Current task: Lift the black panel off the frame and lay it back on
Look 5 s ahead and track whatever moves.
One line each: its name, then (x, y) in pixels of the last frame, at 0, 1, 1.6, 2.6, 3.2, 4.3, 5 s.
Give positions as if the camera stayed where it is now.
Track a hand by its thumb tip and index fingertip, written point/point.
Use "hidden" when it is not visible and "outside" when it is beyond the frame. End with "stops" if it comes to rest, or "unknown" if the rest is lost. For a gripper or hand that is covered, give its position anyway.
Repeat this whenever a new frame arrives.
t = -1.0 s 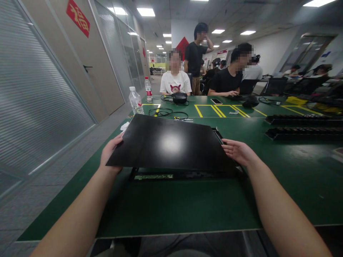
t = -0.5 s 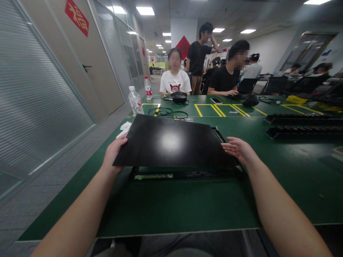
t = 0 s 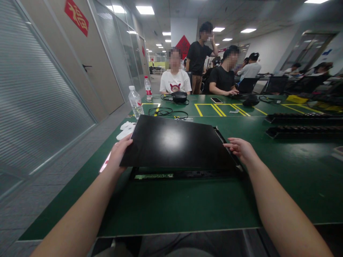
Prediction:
black rectangular panel: (177, 143) (184, 146) stops
left hand: (135, 140)/(136, 134) (146, 145)/(146, 142) (147, 146)/(144, 142) (148, 150)/(145, 142) (147, 149)/(145, 141) stops
right hand: (229, 143)/(229, 140) (229, 145)/(230, 141) (227, 146)/(226, 144) (228, 147)/(225, 146) stops

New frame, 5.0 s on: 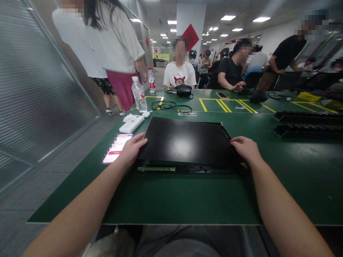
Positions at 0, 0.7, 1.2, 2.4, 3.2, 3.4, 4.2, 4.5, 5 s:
left hand: (150, 140)/(150, 134) (150, 143)/(151, 139) (148, 143)/(150, 139) (148, 145)/(149, 141) (148, 146)/(149, 141) (148, 146)/(150, 141) (148, 146)/(150, 142) (149, 146)/(149, 141) (156, 153)/(153, 142)

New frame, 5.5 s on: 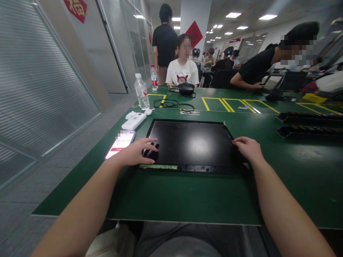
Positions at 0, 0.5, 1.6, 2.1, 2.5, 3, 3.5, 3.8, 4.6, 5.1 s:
left hand: (155, 162)/(157, 153) (154, 162)/(159, 152) (153, 146)/(155, 142) (144, 148)/(154, 141) (142, 148)/(154, 141) (145, 145)/(149, 135) (144, 144)/(149, 132) (147, 141)/(148, 129) (152, 140)/(149, 132) (156, 137)/(153, 133)

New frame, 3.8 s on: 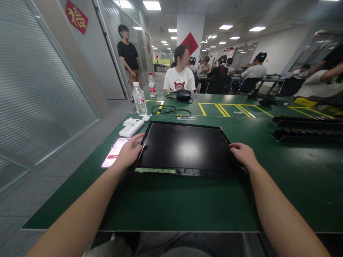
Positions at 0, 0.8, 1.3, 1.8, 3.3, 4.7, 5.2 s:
black rectangular panel: (186, 145) (186, 145) (186, 144) (186, 145) (194, 135) (255, 129) (261, 134)
left hand: (144, 147)/(145, 135) (149, 146)/(146, 139) (153, 144)/(150, 140) (149, 147)/(150, 141) (146, 139)/(146, 134) (149, 151)/(150, 144) (151, 152)/(151, 146)
right hand: (231, 149)/(228, 147) (231, 150)/(228, 147) (230, 150)/(227, 147) (230, 150)/(227, 147) (245, 135)/(233, 132) (268, 141)/(279, 143) (271, 143)/(282, 145)

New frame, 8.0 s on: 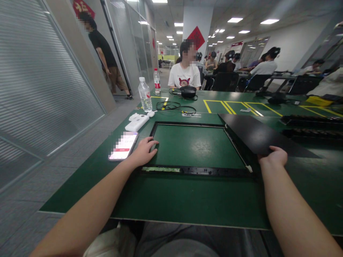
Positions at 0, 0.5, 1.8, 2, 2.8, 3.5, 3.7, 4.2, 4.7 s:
black rectangular panel: hidden (261, 132) (210, 130) (207, 132) (182, 132) (186, 134) (186, 135) (191, 138) (192, 140)
left hand: (156, 150)/(159, 144) (157, 149)/(158, 144) (139, 126)/(152, 127) (138, 129)/(150, 124) (131, 131)/(135, 120) (141, 138)/(142, 125) (143, 139)/(143, 126) (150, 144)/(149, 130) (151, 145)/(150, 132)

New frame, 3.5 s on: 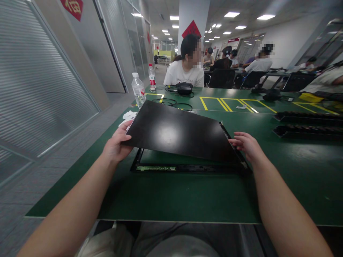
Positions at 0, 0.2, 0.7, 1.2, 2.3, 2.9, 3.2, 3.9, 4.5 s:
black rectangular panel: (180, 132) (180, 133) (186, 136) (187, 137) stops
left hand: (133, 137)/(134, 123) (134, 138)/(135, 124) (143, 142)/(142, 128) (144, 144)/(143, 130) (154, 144)/(146, 136) (153, 143)/(147, 133) stops
right hand: (233, 138)/(234, 134) (233, 138)/(234, 134) (235, 138)/(236, 136) (232, 139)/(232, 136) (229, 141)/(228, 139) stops

